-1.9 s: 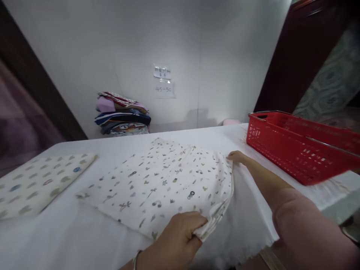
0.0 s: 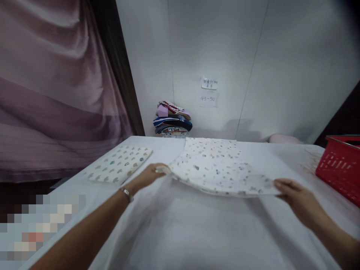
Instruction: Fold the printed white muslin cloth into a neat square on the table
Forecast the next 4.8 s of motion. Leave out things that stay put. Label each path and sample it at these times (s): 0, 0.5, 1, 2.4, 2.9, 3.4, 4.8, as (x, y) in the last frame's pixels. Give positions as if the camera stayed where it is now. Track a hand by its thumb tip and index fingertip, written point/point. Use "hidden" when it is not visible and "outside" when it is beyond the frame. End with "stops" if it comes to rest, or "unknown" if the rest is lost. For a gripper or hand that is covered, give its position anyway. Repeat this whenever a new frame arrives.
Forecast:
white printed muslin cloth: (214, 164) (215, 182) (217, 185) (209, 172) stops
left hand: (169, 174)/(170, 171) (160, 213)/(164, 214) (154, 214)/(167, 203) (181, 149)/(178, 149) unknown
right hand: (276, 183)/(277, 183) (295, 238)/(292, 235) (278, 239)/(274, 233) (232, 199)/(227, 187) unknown

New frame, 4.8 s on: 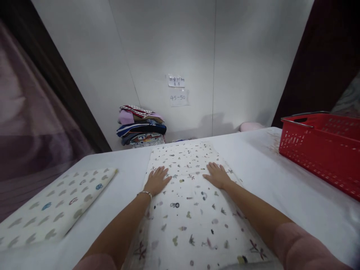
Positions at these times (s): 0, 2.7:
white printed muslin cloth: (187, 180) (177, 191)
left hand: (170, 177)/(168, 169) (91, 213)/(93, 213)
right hand: (203, 175)/(207, 165) (228, 237)/(211, 230)

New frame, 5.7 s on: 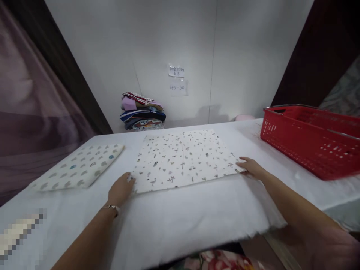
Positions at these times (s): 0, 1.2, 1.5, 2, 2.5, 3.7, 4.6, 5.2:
left hand: (132, 179)/(128, 174) (236, 167)/(235, 166) (239, 170)/(239, 163) (237, 165)/(237, 167) (239, 165)/(238, 167) (237, 166)/(237, 167) (239, 170)/(240, 169) (226, 174)/(227, 175)
right hand: (236, 164)/(238, 158) (242, 167)/(241, 159) (242, 168)/(241, 160) (243, 167)/(243, 160) (243, 166)/(243, 161) (244, 168)/(243, 160) (243, 164)/(242, 160) (245, 168)/(245, 162)

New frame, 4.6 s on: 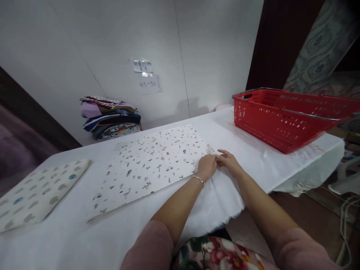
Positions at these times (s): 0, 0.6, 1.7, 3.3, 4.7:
left hand: (214, 161)/(216, 160) (202, 168)/(204, 168) (187, 162)/(192, 162) (189, 174)/(192, 173) (139, 201)/(141, 195)
right hand: (216, 156)/(217, 151) (220, 158)/(220, 152) (220, 159)/(218, 153) (223, 161)/(222, 157) (226, 163)/(224, 161)

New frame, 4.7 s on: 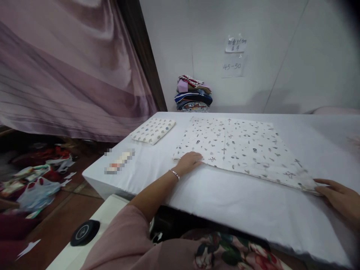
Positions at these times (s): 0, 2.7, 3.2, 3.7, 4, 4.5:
left hand: (204, 163)/(204, 160) (249, 127)/(244, 122) (268, 126)/(262, 123) (229, 134)/(227, 130) (225, 135)/(223, 132) (182, 160)/(186, 153)

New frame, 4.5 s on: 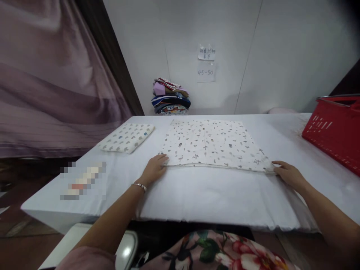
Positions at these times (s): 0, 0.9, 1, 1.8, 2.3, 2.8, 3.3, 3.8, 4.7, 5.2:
left hand: (164, 167)/(169, 159) (179, 170)/(183, 163) (190, 169)/(193, 165) (200, 164)/(200, 163) (200, 166)/(204, 166) (205, 166)/(206, 167) (203, 165)/(204, 167) (203, 167)/(206, 166) (202, 170)/(205, 168) (200, 164)/(205, 161)

